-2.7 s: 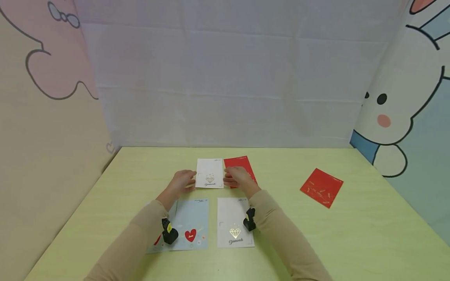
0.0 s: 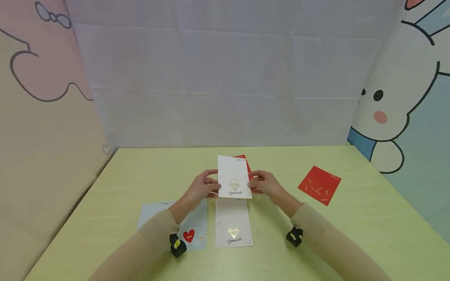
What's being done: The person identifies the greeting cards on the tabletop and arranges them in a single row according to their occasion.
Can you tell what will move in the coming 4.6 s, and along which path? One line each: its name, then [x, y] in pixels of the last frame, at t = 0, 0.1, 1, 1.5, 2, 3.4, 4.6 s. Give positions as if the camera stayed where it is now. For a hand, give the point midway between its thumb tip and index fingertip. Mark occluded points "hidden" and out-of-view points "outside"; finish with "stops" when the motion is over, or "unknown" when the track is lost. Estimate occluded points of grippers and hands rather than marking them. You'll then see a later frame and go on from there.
white card with gold diamond: [233, 177] [236, 179] [257, 196] [266, 209] [267, 215] [266, 219] [266, 220]
left hand: [219, 178] [221, 179] [243, 196] [251, 213] [251, 221] [250, 222] [214, 168]
right hand: [247, 180] [250, 182] [272, 196] [280, 208] [281, 213] [280, 218] [280, 165]

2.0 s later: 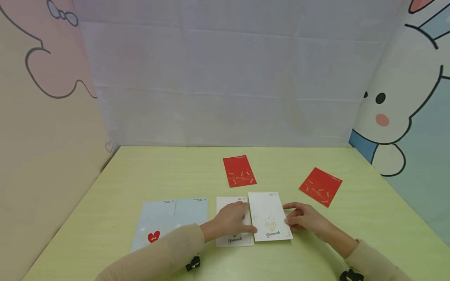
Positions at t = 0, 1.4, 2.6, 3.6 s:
left hand: [252, 221] [251, 222] [215, 167] [241, 167]
right hand: [282, 214] [281, 219] [281, 166] [292, 160]

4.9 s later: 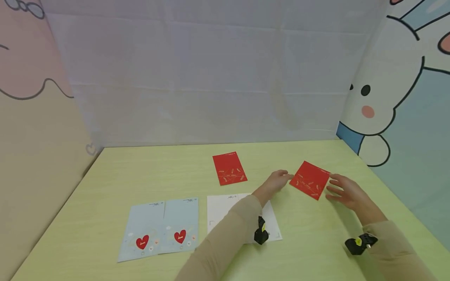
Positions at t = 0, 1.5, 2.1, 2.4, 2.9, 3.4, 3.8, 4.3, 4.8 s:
red card with gold pattern: [310, 180] [305, 183] [305, 185] [305, 189] [306, 200] [306, 212] [306, 216] [306, 218] [306, 223]
left hand: [290, 174] [295, 186] [294, 187] [292, 188] [291, 201] [291, 213] stops
right hand: [332, 175] [322, 184] [320, 184] [318, 186] [318, 195] [317, 204] [314, 208] stops

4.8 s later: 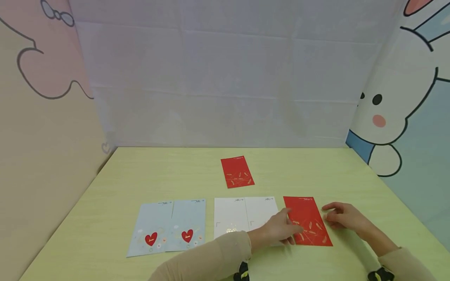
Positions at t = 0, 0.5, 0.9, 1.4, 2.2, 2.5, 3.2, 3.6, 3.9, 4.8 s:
red card with gold pattern: [238, 172] [238, 172] [238, 172] [238, 172] [238, 172] [238, 172] [239, 171] [243, 170] [250, 169] [278, 175]
left hand: [297, 219] [270, 193] [221, 166] [212, 167] [221, 168] [222, 169] [227, 169] [231, 168] [236, 168] [263, 175]
right hand: [323, 214] [320, 199] [307, 175] [279, 164] [255, 168] [254, 168] [254, 171] [256, 172] [263, 171] [291, 176]

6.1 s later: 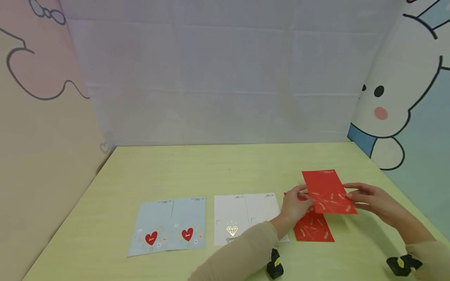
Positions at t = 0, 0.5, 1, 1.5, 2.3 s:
red card with gold pattern: [328, 192] [340, 203] [345, 211] [345, 215] [342, 215]
left hand: [311, 193] [324, 204] [329, 213] [332, 222] [331, 218]
right hand: [344, 190] [357, 202] [360, 209] [361, 216] [358, 214]

